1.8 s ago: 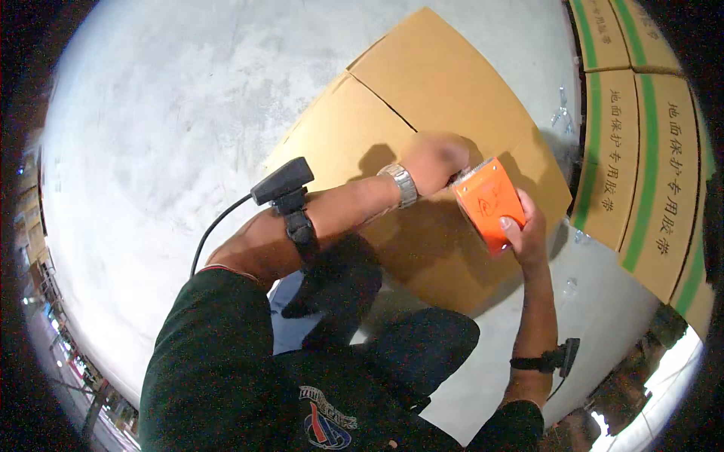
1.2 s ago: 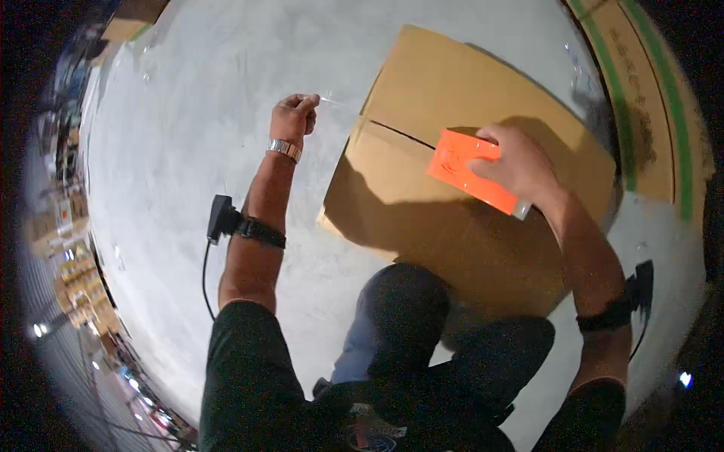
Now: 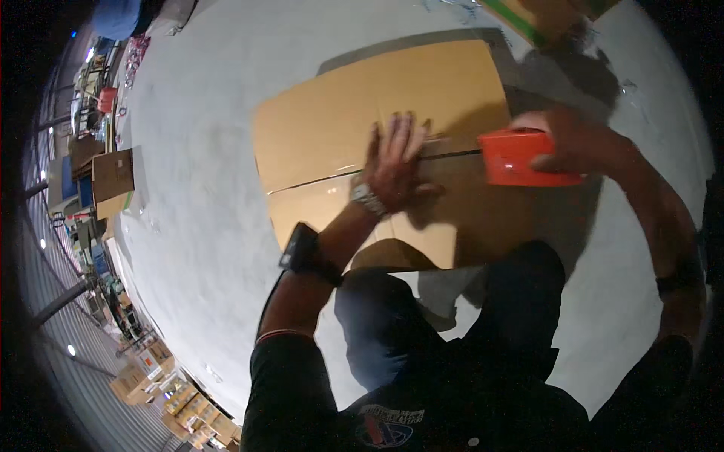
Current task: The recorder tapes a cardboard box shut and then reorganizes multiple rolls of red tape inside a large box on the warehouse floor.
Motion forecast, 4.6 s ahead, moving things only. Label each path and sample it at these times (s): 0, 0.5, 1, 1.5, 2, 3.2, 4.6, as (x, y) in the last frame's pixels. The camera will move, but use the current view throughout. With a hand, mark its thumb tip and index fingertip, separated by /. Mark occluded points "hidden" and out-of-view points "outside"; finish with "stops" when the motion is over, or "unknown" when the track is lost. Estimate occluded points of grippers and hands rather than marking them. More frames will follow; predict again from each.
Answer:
closed brown cardboard box: (385, 158) (385, 158) (385, 158) (382, 162) (409, 170) hidden hidden
orange tape dispenser: (526, 157) (543, 148) (580, 194) stops
left hand: (437, 187)/(421, 124) (524, 144)/(527, 107) (301, 173)/(268, 172) (252, 202)/(258, 209) (275, 201)/(292, 192) outside unknown
right hand: (528, 168)/(510, 132) (536, 161)/(532, 148) (553, 182)/(564, 163) (492, 120)/(500, 111) (547, 124)/(544, 127) unknown

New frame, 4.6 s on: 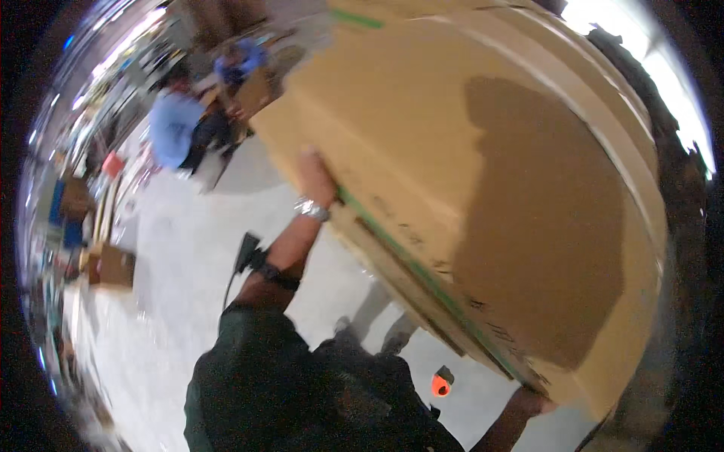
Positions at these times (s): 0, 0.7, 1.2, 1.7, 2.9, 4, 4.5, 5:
closed brown cardboard box: (486, 209) (463, 199) (463, 199) hidden hidden hidden hidden hidden
large open cardboard box of red tape rolls: (111, 266) (111, 266) (111, 266) (111, 266) (111, 266) (110, 246) (114, 238) (133, 211)
left hand: (349, 142)/(356, 138) (344, 191)/(337, 163) (222, 274)/(220, 275) (230, 333)/(233, 337) (124, 271)/(127, 273) (120, 262)/(119, 263) (123, 253)/(124, 254) (145, 195)/(145, 197)

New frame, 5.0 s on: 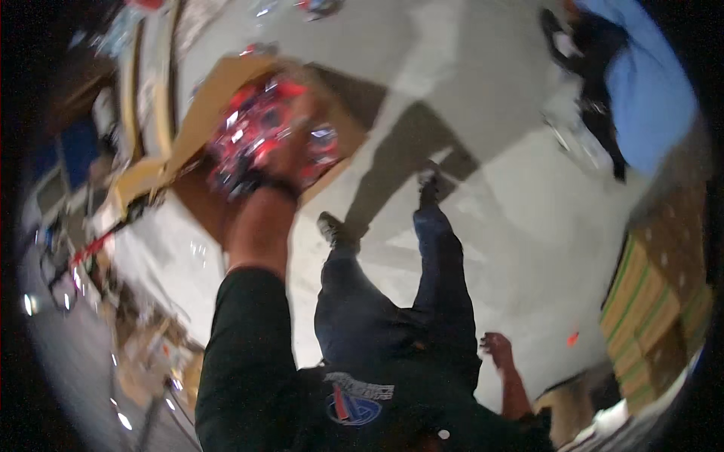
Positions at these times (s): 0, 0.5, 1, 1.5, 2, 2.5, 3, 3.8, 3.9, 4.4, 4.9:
large open cardboard box of red tape rolls: (266, 147) (386, 74) (393, 66) (393, 73) (393, 73) (393, 73) (393, 73) (402, 102) (406, 104) (402, 98) (386, 82)
left hand: (319, 105)/(315, 109) (427, 161)/(422, 119) (357, 193)/(357, 175) (460, 280)/(458, 276) (367, 92)/(353, 89) (381, 82)/(380, 83) (395, 27)/(386, 30) (389, 21)/(387, 28) (392, 20)/(390, 27) (394, 24)/(393, 29) (262, 85)/(242, 73)
right hand: (493, 336)/(486, 335) (505, 246)/(506, 238) (472, 253)/(474, 232) (515, 275)/(514, 271) (457, 87)/(449, 64) (421, 73)/(422, 63) outside (474, 131)/(478, 131) (471, 121)/(475, 121) (458, 112)/(459, 111) (466, 163)/(469, 156)

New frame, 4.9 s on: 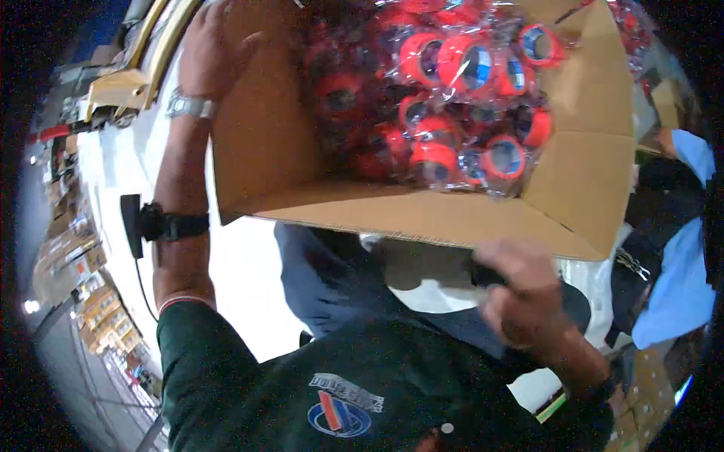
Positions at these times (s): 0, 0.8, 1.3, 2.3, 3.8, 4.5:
large open cardboard box of red tape rolls: (424, 113) (441, 71) (430, 91) (424, 102) (422, 119) (422, 119)
small metal blade tool: hidden hidden hidden hidden (533, 150) (552, 142)
left hand: (248, 22)/outside (254, 105)/(258, 91) (316, 214)/(305, 171) (383, 172)/(385, 154) (477, 161)/(466, 157) (471, 131)/(475, 135)
right hand: (479, 306)/(490, 298) (631, 115)/(631, 107) (553, 149)/(559, 139) (567, 183)/(576, 189) (534, 158)/(540, 157) (546, 149)/(548, 154)

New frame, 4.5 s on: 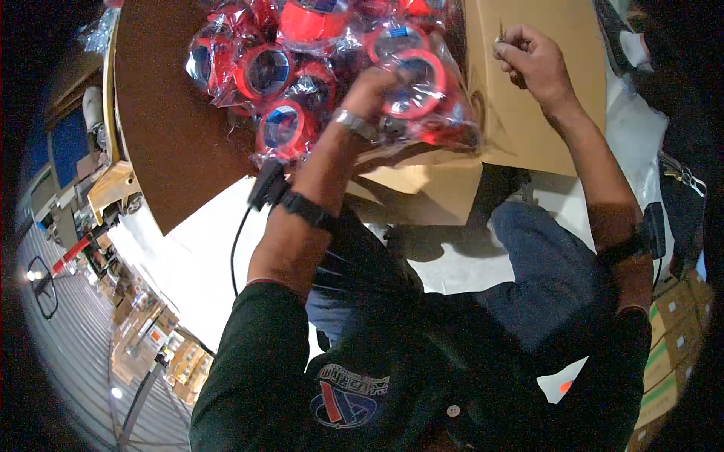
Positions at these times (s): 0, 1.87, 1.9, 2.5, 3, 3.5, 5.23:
wrapped red tape roll: hidden (424, 118) (430, 121) (442, 105) (431, 112) (431, 112) (449, 105)
left hand: (397, 72)/(410, 73) (375, 99)/(364, 68) (396, 97)/(387, 69) (415, 65)/(399, 57) (290, 53)/(304, 40) (291, 42)/(307, 31) (294, 45)/(301, 44)
right hand: (497, 46)/(504, 52) (458, 125)/(458, 120) (458, 126)/(458, 120) (468, 85)/(465, 80) (445, 114)/(432, 111) (430, 93)/(420, 85) (452, 96)/(452, 87)

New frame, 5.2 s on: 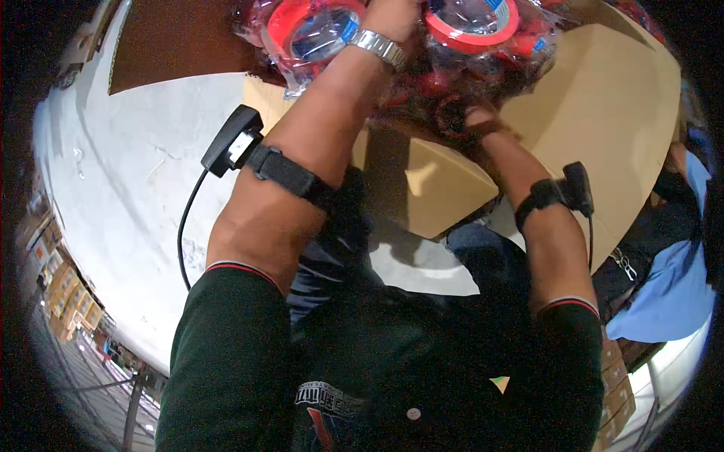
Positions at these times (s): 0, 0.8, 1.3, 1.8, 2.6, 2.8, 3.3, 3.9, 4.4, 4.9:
wrapped red tape roll: (455, 116) (455, 121) (462, 121) (475, 115) (457, 115) (490, 129) hidden hidden hidden hidden
wrapped red tape roll: (471, 19) (463, 14) (484, 18) (496, 17) (475, 20) (531, 56) (523, 128) (492, 128) (515, 134) (515, 134)
wrapped red tape roll: hidden hidden hidden hidden hidden hidden (457, 70) (457, 70) (457, 70) (477, 106)
small metal blade tool: hidden hidden hidden hidden hidden hidden hidden (547, 111) (543, 100) (536, 101)
left hand: outside outside outside outside outside (482, 22)/(481, 12) (489, 106)/(488, 99) (463, 111)/(457, 92) (435, 113)/(436, 100) (427, 93)/(419, 75)
right hand: (464, 112)/(467, 104) (465, 134)/(465, 132) (460, 124)/(452, 111) (460, 103)/(462, 89) (447, 101)/(445, 97) (504, 95)/(496, 77) (512, 130)/(511, 127) (551, 109)/(547, 112) (550, 106)/(547, 104) (544, 114)/(540, 110)

